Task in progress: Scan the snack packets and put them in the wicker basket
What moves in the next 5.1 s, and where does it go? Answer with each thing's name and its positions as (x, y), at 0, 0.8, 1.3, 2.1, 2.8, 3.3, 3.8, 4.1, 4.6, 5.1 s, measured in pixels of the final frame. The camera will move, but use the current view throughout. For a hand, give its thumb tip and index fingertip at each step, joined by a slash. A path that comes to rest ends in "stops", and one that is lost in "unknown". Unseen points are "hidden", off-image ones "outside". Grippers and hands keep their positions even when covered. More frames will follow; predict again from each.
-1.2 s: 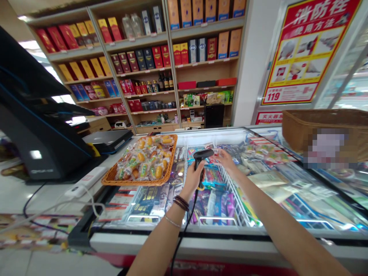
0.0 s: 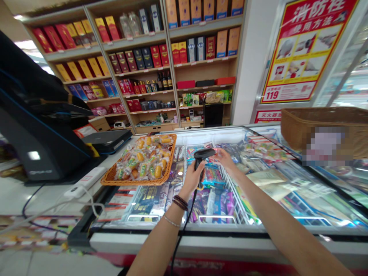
black handheld barcode scanner: (201, 157) (202, 158) (203, 158) (204, 157) (160, 146) (120, 160) (138, 155) (168, 153) (198, 156) (201, 160)
clear-wrapped snack packet: hidden (214, 154) (214, 154) (245, 147) hidden hidden hidden hidden hidden hidden
clear-wrapped snack packet: hidden hidden hidden hidden hidden (156, 150) (176, 151) (190, 152) (212, 152) (210, 150)
left hand: (206, 159)/(202, 168) (209, 161)/(203, 169) (209, 162)/(204, 170) (211, 156)/(206, 165) (165, 146)/(165, 157) (126, 155)/(128, 170) (141, 152)/(144, 165) (174, 153)/(173, 163) (204, 155)/(200, 165) (208, 159)/(204, 169)

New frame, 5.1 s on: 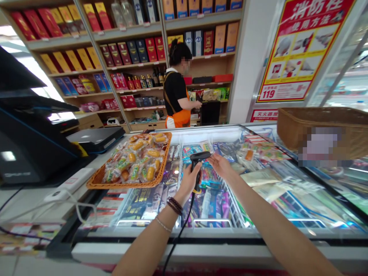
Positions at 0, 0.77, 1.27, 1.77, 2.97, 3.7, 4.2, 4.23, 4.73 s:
black handheld barcode scanner: (197, 160) (195, 157) (164, 154) (128, 150) (193, 159) (196, 156) stops
clear-wrapped snack packet: (206, 150) (223, 151) (246, 151) hidden hidden hidden hidden hidden hidden
right hand: (209, 154)/(214, 152) (224, 149)/(227, 148) (243, 141)/(249, 145) (172, 140)/(173, 135) (208, 152)/(210, 149) (206, 154)/(207, 150) unknown

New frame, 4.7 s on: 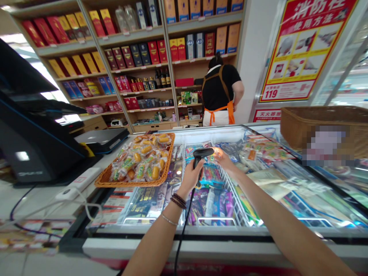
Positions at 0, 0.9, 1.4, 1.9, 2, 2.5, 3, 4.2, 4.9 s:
black handheld barcode scanner: (200, 156) (201, 157) (200, 157) (193, 154) (192, 151) (154, 144) (128, 157) (159, 147) (194, 153)
clear-wrapped snack packet: (215, 153) (213, 154) (229, 149) (242, 145) (244, 145) hidden hidden hidden hidden
clear-wrapped snack packet: hidden hidden hidden hidden hidden hidden (164, 143) (188, 149) (215, 154)
left hand: (206, 157)/(201, 167) (207, 159)/(201, 168) (207, 161)/(201, 169) (200, 153)/(195, 165) (199, 151)/(195, 164) (160, 144)/(160, 155) (132, 155)/(136, 168) (165, 148)/(165, 159) (201, 152)/(199, 163)

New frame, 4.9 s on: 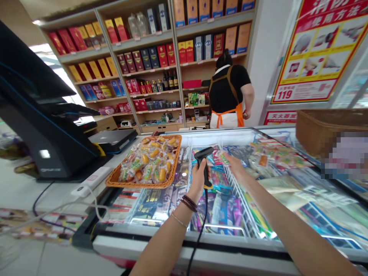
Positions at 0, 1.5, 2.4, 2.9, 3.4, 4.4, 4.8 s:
black handheld barcode scanner: (202, 157) (208, 161) (213, 163) stops
clear-wrapped snack packet: (223, 158) (225, 159) (228, 157) (230, 161) (228, 158) stops
left hand: (209, 157)/(207, 167) (216, 162)/(210, 171) (220, 165)/(214, 173) stops
right hand: (219, 153)/(221, 156) (221, 162)/(226, 153) (224, 160)/(230, 146) (220, 165)/(226, 159) (221, 160)/(225, 154) (220, 161)/(222, 155) (220, 161)/(222, 156)

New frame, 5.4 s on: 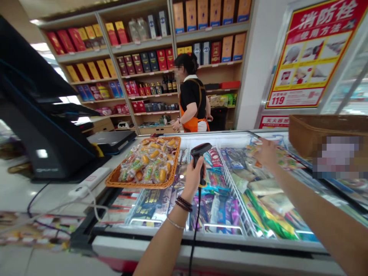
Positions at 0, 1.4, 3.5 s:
black handheld barcode scanner: (199, 153) (177, 155) (200, 153)
clear-wrapped snack packet: hidden (201, 163) (268, 151)
left hand: (205, 154)/(201, 165) (182, 156)/(180, 167) (207, 153)/(204, 164)
right hand: (252, 150)/(254, 141) (198, 161)/(198, 161) (264, 147)/(265, 143)

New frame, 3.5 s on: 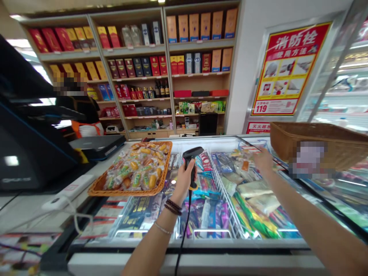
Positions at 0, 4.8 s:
black handheld barcode scanner: (190, 157) (130, 168)
left hand: (197, 156)/(194, 168) (137, 166)/(135, 179)
right hand: (249, 150)/(250, 146) (159, 160)/(157, 158)

